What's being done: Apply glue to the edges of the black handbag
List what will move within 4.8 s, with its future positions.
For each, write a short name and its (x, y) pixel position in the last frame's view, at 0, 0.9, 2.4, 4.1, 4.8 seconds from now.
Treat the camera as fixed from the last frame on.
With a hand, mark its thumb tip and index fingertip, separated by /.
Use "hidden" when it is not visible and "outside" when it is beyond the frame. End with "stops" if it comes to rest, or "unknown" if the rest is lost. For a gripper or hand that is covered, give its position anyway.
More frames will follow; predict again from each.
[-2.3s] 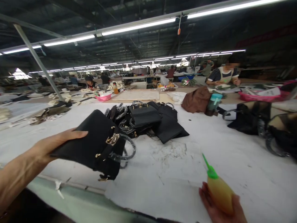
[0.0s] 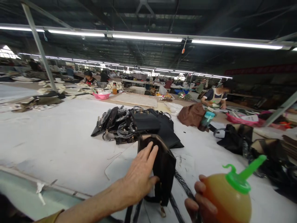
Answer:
black handbag with wrapped handles: (160, 170) (146, 175) (134, 164) (143, 176) (144, 176)
glue bottle with green nozzle: hidden hidden (169, 143) (227, 174) (219, 167)
left hand: (151, 172)/(156, 145) (155, 167)/(163, 165) (125, 162)/(117, 150) (157, 150)/(158, 151) (158, 152)/(160, 153)

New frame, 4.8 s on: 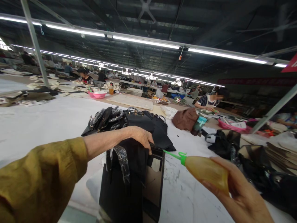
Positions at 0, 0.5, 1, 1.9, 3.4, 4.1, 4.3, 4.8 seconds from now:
black handbag with wrapped handles: (132, 180) (132, 181) (133, 183) (134, 187) (136, 188) (138, 185) (137, 188) (135, 200)
glue bottle with green nozzle: (206, 170) (207, 174) (206, 178) (207, 188) outside (192, 202) (189, 199) (186, 208)
left hand: (149, 154)/(151, 155) (149, 153)/(151, 156) (151, 157)/(152, 157) (151, 160)/(152, 159) (148, 165)/(152, 163) (146, 169)/(149, 161) (144, 174)/(148, 165) (140, 186)/(145, 176)
right hand: (205, 179)/(209, 160) (206, 186)/(208, 164) (208, 186)/(209, 167) (208, 195)/(206, 176) outside/(198, 212) (194, 203)/(195, 192) (190, 201)/(193, 191) (184, 210)/(188, 198)

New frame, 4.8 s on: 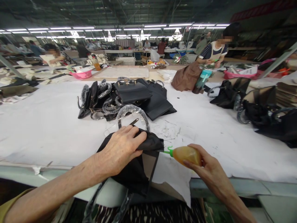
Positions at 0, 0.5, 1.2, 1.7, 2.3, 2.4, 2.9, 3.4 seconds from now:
black handbag with wrapped handles: (135, 161) (135, 166) (134, 170) (133, 170) (134, 168) stops
glue bottle with green nozzle: (186, 155) (185, 157) (184, 162) (184, 171) (186, 186) (187, 189) (195, 200) (196, 211)
left hand: (139, 149)/(142, 140) (137, 156)/(141, 146) (136, 157)/(141, 149) (135, 157)/(141, 149) (136, 155)/(141, 147) stops
right hand: (184, 158)/(187, 148) (184, 159)/(187, 150) (184, 162)/(185, 156) (184, 173)/(184, 165) (187, 190)/(183, 180) (187, 192)/(183, 181) (195, 197)/(192, 194) (196, 205)/(193, 203)

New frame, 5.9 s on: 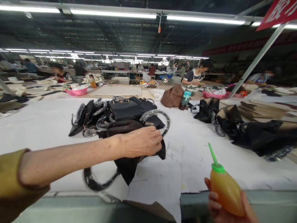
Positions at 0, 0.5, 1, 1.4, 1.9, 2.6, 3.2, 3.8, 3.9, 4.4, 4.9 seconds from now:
black handbag with wrapped handles: (132, 149) (145, 139) (155, 150) (149, 148) (135, 153) (135, 156) (138, 160) (133, 143) (133, 143) (127, 157) (132, 153)
glue bottle with green nozzle: (226, 189) (207, 159) (191, 133) (178, 113) (168, 120) (165, 120) (155, 117) (146, 104) (149, 104) (148, 119) (150, 120)
left hand: (154, 145)/(154, 146) (167, 145)/(163, 145) (157, 170)/(156, 168) (151, 176)/(145, 178) (106, 188)/(108, 189) (156, 219)/(157, 213) (170, 201)/(168, 192) (138, 136)/(140, 138) (135, 134)/(136, 138) (117, 143)/(117, 143) (130, 147)/(129, 140)

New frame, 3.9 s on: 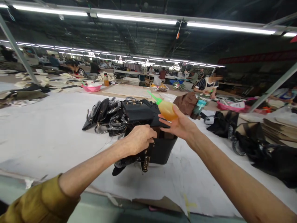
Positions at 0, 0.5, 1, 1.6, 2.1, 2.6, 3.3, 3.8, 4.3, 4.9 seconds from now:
black handbag with wrapped handles: (148, 149) (144, 163) (147, 159) (149, 161) (157, 149) (139, 165) (132, 180) (130, 182) (128, 181) (127, 180)
glue bottle with green nozzle: (167, 110) (168, 126) (169, 128) (176, 129) (199, 132) (208, 157) (214, 174) (206, 170) (203, 173) (200, 173)
left hand: (151, 140)/(151, 144) (133, 147)/(132, 146) (143, 152)/(141, 144) (142, 145)/(141, 143) (152, 127)/(147, 127) (156, 136)/(154, 133) (150, 158)/(150, 152) (150, 159)/(149, 153) (152, 159)/(148, 152) (151, 158)/(147, 151)
right hand: (175, 105)/(164, 109) (174, 120)/(165, 119) (177, 122)/(166, 120) (182, 123)/(173, 121) (209, 127)/(197, 124) (215, 154)/(200, 150) (215, 181)/(217, 164) (207, 174)/(209, 160) (203, 178)/(205, 163) (202, 177)/(204, 163)

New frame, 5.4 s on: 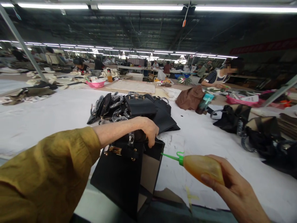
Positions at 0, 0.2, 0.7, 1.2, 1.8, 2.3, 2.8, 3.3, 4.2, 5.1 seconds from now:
black handbag with wrapped handles: (129, 170) (129, 171) (132, 169) (132, 166) (138, 149) (137, 151) (138, 153) (136, 159) (131, 164) (130, 167)
glue bottle with green nozzle: (203, 169) (200, 173) (199, 184) (195, 191) (193, 177) (187, 175) (185, 174) (182, 173) (179, 179) (178, 179)
left hand: (150, 149)/(149, 144) (150, 149)/(148, 144) (151, 147)/(149, 143) (151, 145)/(149, 141) (150, 133)/(150, 131) (147, 149)/(148, 144) (152, 154)/(149, 149) (152, 157)/(149, 152) (148, 165)/(147, 158) (146, 168)/(145, 161)
right hand: (203, 171)/(204, 159) (201, 175)/(202, 164) (199, 185)/(200, 174) (196, 198)/(195, 182) (193, 178)/(194, 169) (187, 179)/(191, 169) (185, 176)/(189, 169) (182, 175)/(185, 168) (179, 179)/(180, 177) (176, 180)/(180, 178)

